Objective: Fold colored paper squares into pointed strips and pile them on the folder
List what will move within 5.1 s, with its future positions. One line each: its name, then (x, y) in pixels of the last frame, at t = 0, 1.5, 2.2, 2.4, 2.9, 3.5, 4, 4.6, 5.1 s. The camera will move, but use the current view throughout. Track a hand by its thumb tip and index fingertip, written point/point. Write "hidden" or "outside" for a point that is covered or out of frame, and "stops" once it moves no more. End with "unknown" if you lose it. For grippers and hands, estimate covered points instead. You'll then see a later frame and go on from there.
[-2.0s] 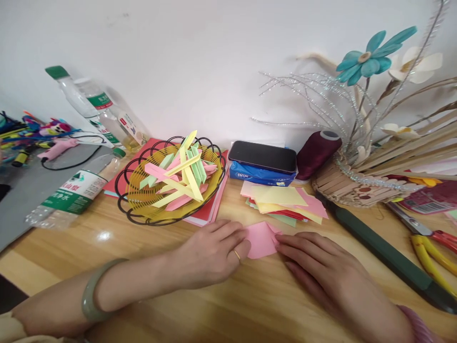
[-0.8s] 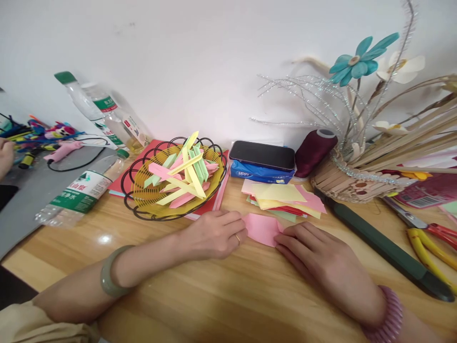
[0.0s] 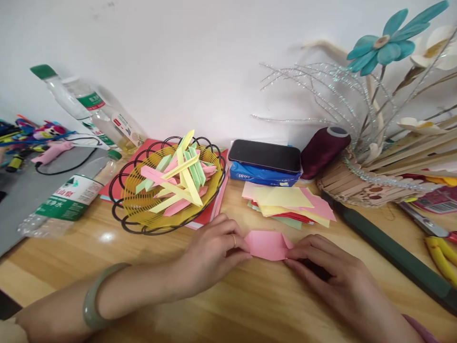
pink folding paper: (268, 245) (266, 245) (270, 243) (271, 242) (274, 242) (275, 243) (276, 244) (266, 271) (272, 258)
left hand: (250, 253)/(249, 255) (246, 248)/(244, 255) (242, 240)/(241, 246) (250, 246)/(261, 243) (253, 261)/(269, 251) (248, 263)/(256, 252) (245, 258)/(251, 251) (263, 264)/(274, 254) (252, 260)/(254, 257)
right hand: (290, 259)/(286, 261) (289, 248)/(296, 263) (295, 250)/(295, 260) (297, 253)/(287, 256) (313, 287)/(284, 263) (332, 291)/(294, 264) (335, 292)/(299, 265) (301, 280)/(279, 262) (316, 281)/(290, 260)

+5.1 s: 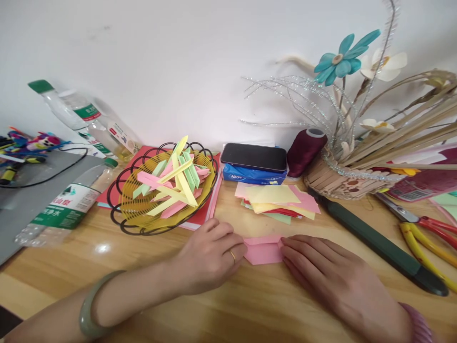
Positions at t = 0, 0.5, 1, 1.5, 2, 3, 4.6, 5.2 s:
pink folding paper: (264, 251) (264, 249) (263, 247) (263, 243) (262, 244) (261, 245) (263, 245) (254, 246)
left hand: (246, 254)/(247, 251) (244, 256)/(249, 251) (249, 249)/(250, 251) (247, 245)/(248, 248) (245, 245)/(245, 251) (245, 243)/(241, 249) (238, 268)/(251, 252) (239, 270)/(251, 249)
right hand: (302, 267)/(280, 251) (289, 260)/(275, 249) (299, 264)/(279, 253) (285, 251)/(279, 251) (283, 251)/(281, 254) (280, 251)/(277, 247) (308, 283)/(270, 252) (265, 300)/(252, 247)

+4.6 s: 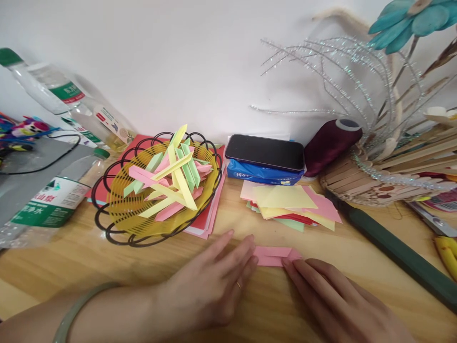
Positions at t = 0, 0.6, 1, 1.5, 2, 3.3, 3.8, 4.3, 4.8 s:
pink folding paper: (272, 256) (260, 256) (265, 255) (265, 251) (265, 258) (268, 283) (269, 277) (270, 270) (270, 262)
left hand: (242, 281)/(257, 263) (243, 284)/(258, 260) (244, 282)/(252, 264) (292, 329)/(291, 267) (257, 318)/(260, 269) (238, 297)/(246, 291) (243, 283)/(249, 276) (229, 256)/(256, 274) (239, 275)/(249, 273)
right hand: (326, 308)/(282, 269) (272, 318)/(259, 259) (298, 321)/(281, 260) (298, 335)/(282, 265) (303, 329)/(288, 269) (332, 333)/(290, 292) (316, 316)/(282, 284) (265, 325)/(244, 290) (274, 315)/(250, 286)

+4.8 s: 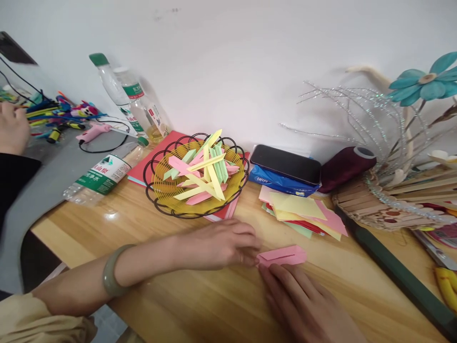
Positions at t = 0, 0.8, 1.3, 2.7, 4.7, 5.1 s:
left hand: (253, 261)/(260, 262) (271, 269)/(264, 267) (268, 246)/(265, 249) (257, 235)/(265, 240) (307, 249)/(307, 249) (314, 255)/(308, 256)
right hand: (280, 297)/(260, 273) (315, 281)/(294, 268) (301, 258)/(302, 265) (300, 253)/(294, 254) (323, 265)/(325, 271) (346, 276)/(325, 265)

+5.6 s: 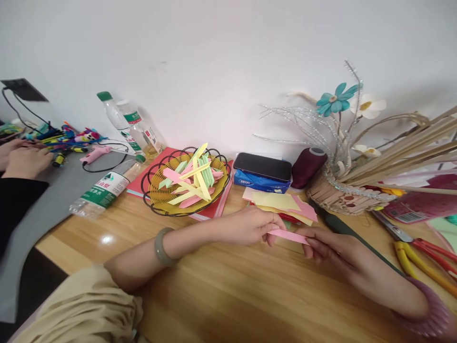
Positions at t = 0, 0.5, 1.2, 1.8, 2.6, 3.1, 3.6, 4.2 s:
pink folding paper: (287, 235) (288, 234) (283, 251) (274, 265) (209, 181) (200, 181) (200, 181) (195, 179)
bunch of folded paper strips: (190, 178) (190, 178) (190, 178) (190, 178) (190, 178) (190, 178) (194, 177) (199, 175)
left hand: (276, 227)/(284, 236) (276, 233)/(277, 233) (258, 251)/(264, 256) (262, 261)/(269, 268) (204, 182)/(205, 174) (237, 203)/(253, 186) unknown
right hand: (308, 247)/(295, 245) (308, 244)/(301, 246) (310, 256)/(302, 259) (298, 265)/(289, 267) (306, 234)/(301, 235) (285, 217)/(281, 200) (283, 219)/(277, 205) (277, 219)/(271, 205)

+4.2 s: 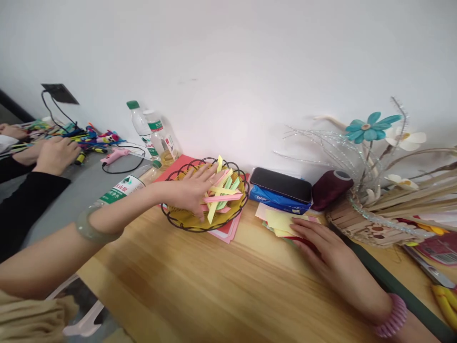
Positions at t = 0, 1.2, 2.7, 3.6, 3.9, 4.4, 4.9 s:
pink folding paper: (223, 198) (351, 298) hidden hidden hidden hidden hidden
bunch of folded paper strips: (216, 189) (303, 263) (273, 260) (284, 263) (278, 262) stops
left hand: (205, 215)/(226, 172) (281, 278)/(292, 249) (240, 274)/(260, 228) (257, 285)/(259, 222) (259, 279)/(254, 219) (259, 254)/(251, 217) (256, 236)/(256, 217)

